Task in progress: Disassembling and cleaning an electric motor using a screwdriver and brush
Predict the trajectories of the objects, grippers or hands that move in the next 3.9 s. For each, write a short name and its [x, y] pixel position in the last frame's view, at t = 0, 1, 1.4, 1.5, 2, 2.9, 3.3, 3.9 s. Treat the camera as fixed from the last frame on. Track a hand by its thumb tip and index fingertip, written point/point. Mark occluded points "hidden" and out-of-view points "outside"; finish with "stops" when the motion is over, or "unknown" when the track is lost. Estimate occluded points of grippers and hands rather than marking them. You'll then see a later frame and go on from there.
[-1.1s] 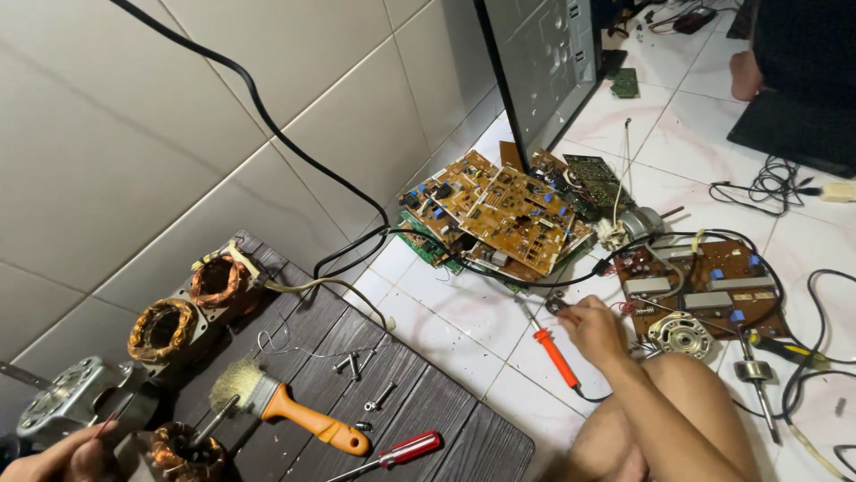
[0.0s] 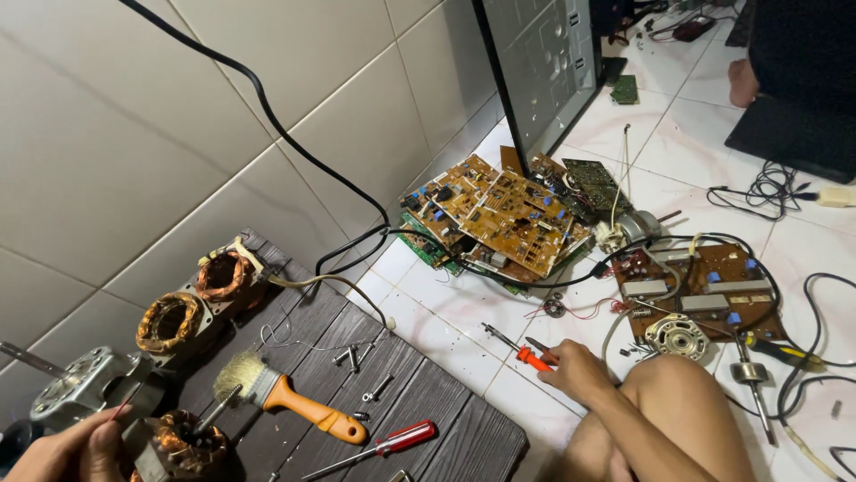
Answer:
orange-handled wire cutters: [540, 348] [93, 367] [123, 405] [122, 406] [136, 397] [128, 360] [141, 390] [140, 404]
thin red wire: [126, 403] outside [28, 428] [34, 427] outside outside stops
left hand: [113, 420]/[130, 405] outside [14, 448]/[27, 437] [21, 445]/[34, 433] [55, 429]/[55, 419] [50, 427]/[65, 417] [60, 428]/[72, 421] [50, 434]/[67, 424]
right hand: [540, 374]/[544, 365] [86, 392]/[79, 352] [113, 425]/[99, 402] [112, 424]/[99, 402] [128, 415]/[118, 399] [148, 386]/[95, 342] [147, 400]/[102, 370] [132, 420]/[113, 385]

